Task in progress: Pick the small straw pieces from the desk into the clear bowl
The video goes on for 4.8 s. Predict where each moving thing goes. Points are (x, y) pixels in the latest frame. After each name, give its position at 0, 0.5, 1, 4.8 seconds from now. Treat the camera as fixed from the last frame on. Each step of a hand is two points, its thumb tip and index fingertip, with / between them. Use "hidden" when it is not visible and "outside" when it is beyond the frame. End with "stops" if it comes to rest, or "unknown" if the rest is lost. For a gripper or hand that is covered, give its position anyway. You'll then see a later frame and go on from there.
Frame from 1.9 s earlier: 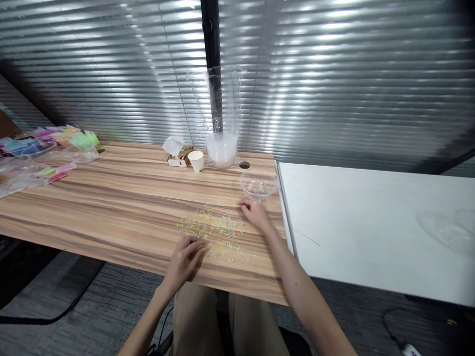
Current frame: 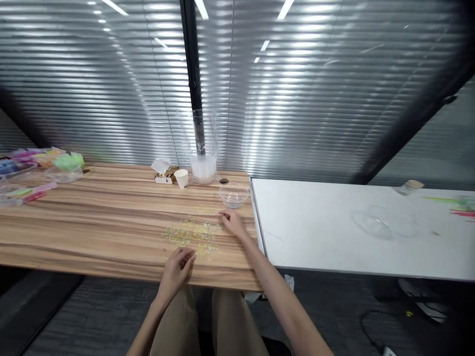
clear plastic bowl: (233, 196) (232, 193) (237, 223) (241, 225)
left hand: (195, 255)/(196, 254) (192, 254)/(194, 250) (205, 265)/(202, 242) (161, 265)/(168, 248)
right hand: (224, 215)/(219, 212) (236, 204)/(237, 196) (246, 234)/(243, 230) (267, 263)/(265, 246)

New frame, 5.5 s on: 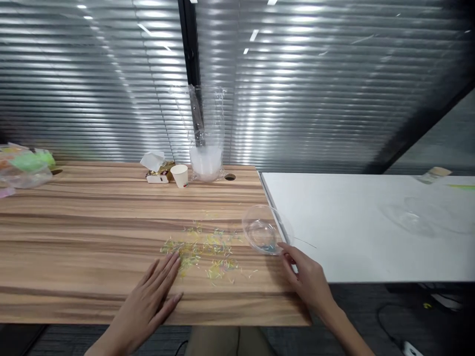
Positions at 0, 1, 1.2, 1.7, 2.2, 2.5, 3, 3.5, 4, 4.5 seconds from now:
left hand: (178, 299)/(182, 264) (217, 226)/(215, 230) (213, 227)/(215, 231) (212, 218)/(214, 222) (213, 214)/(212, 216) (213, 214)/(210, 214) (229, 219)/(228, 222) (239, 219)/(242, 221) (212, 230)/(216, 232) (212, 234)/(214, 238)
right hand: (284, 256)/(276, 246) (235, 264)/(222, 250) (225, 247)/(221, 237) (231, 234)/(226, 236) (231, 235)/(223, 234) (228, 245)/(219, 241) (276, 245)/(267, 247) (285, 262)/(275, 256) (228, 245)/(216, 241) (225, 235)/(218, 239)

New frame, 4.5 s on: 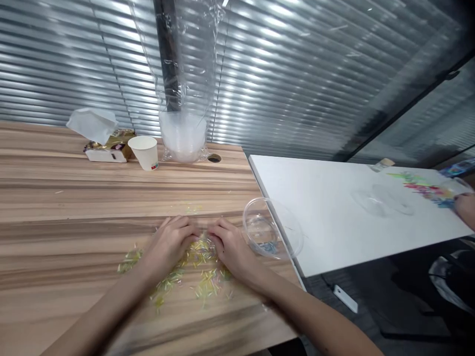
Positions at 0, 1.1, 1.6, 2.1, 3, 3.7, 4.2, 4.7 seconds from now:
left hand: (195, 234)/(198, 240) (204, 235)/(205, 244) (208, 243)/(209, 246) (207, 244)/(208, 249) (196, 239)/(201, 247) (198, 242)/(197, 252) (194, 243)/(194, 255) (192, 242)/(193, 255)
right hand: (213, 235)/(205, 242) (219, 241)/(207, 246) (228, 250)/(215, 250) (216, 240)/(212, 246) (220, 248)/(213, 250) (220, 248)/(211, 252) stops

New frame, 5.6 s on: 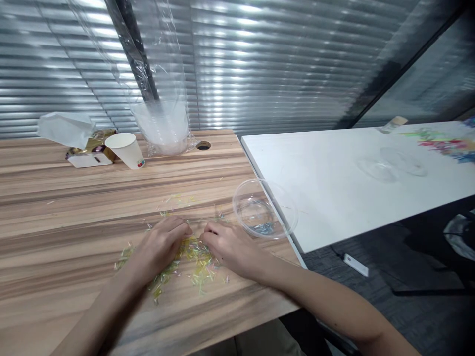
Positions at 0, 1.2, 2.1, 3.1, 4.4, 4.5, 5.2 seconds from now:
clear plastic bowl: (264, 209) (264, 209) (264, 209) (260, 211) (261, 229) (269, 231) (268, 228)
left hand: (185, 232)/(188, 243) (192, 234)/(193, 235) (189, 229)/(189, 237) (177, 223)/(180, 229) (177, 215)/(181, 219) (176, 220)/(180, 226) (257, 213)/(260, 221)
right hand: (211, 242)/(206, 243) (201, 242)/(193, 242) (200, 248)/(190, 250) (270, 205)/(263, 204) (303, 243)/(294, 244) (311, 249)/(303, 248) (313, 249)/(301, 252)

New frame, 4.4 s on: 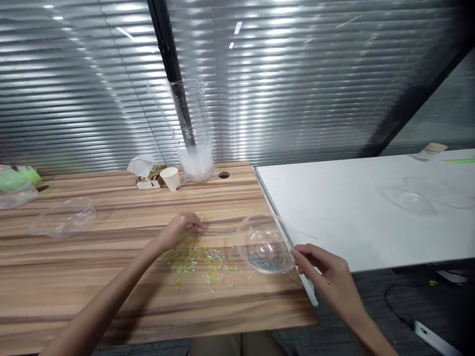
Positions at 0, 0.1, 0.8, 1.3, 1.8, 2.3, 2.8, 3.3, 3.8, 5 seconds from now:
clear plastic bowl: (266, 245) (275, 249) (273, 243) (288, 253) (288, 262) (288, 267) (285, 266) (280, 267) (274, 271) (260, 243)
left hand: (200, 225)/(203, 230) (199, 230)/(202, 236) (256, 225)/(259, 233) (233, 228)/(232, 231) (226, 222)/(225, 225) (231, 234)/(239, 232) (233, 232)/(233, 237) (228, 230)/(230, 236) (248, 245)/(258, 255) (195, 266)/(200, 240)
right hand: (295, 254)/(291, 258) (304, 262)/(300, 264) (302, 260)/(296, 264) (321, 276)/(314, 282) (324, 286)/(317, 292) (324, 291)/(316, 296) (318, 288)/(311, 293) (313, 290)/(307, 297) (304, 295)/(298, 298) (291, 262)/(285, 245)

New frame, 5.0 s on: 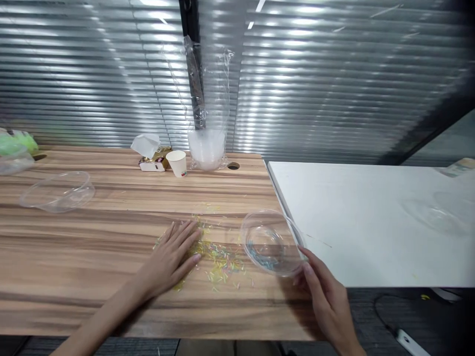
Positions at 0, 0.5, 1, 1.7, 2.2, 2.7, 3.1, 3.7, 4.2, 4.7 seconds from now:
pile of small colorful straw pieces: (202, 254) (209, 258) (209, 261) (209, 256) (207, 251) (200, 247) (204, 246) stops
left hand: (197, 258)/(204, 231) (232, 236)/(231, 211) (230, 232)/(232, 211) (202, 289)/(215, 253) (186, 294)/(206, 256) (189, 285)/(207, 254) (183, 282)/(199, 253) (218, 256)/(217, 262) (192, 240)/(195, 248) (193, 256)/(203, 258)
right hand: (306, 268)/(298, 248) (300, 272)/(293, 245) (294, 273)/(290, 245) (257, 355)/(240, 310) outside/(208, 285) (223, 336)/(208, 282) (237, 338)/(219, 289) (263, 322)/(241, 295) (307, 291)/(293, 274) (298, 277)/(288, 261)

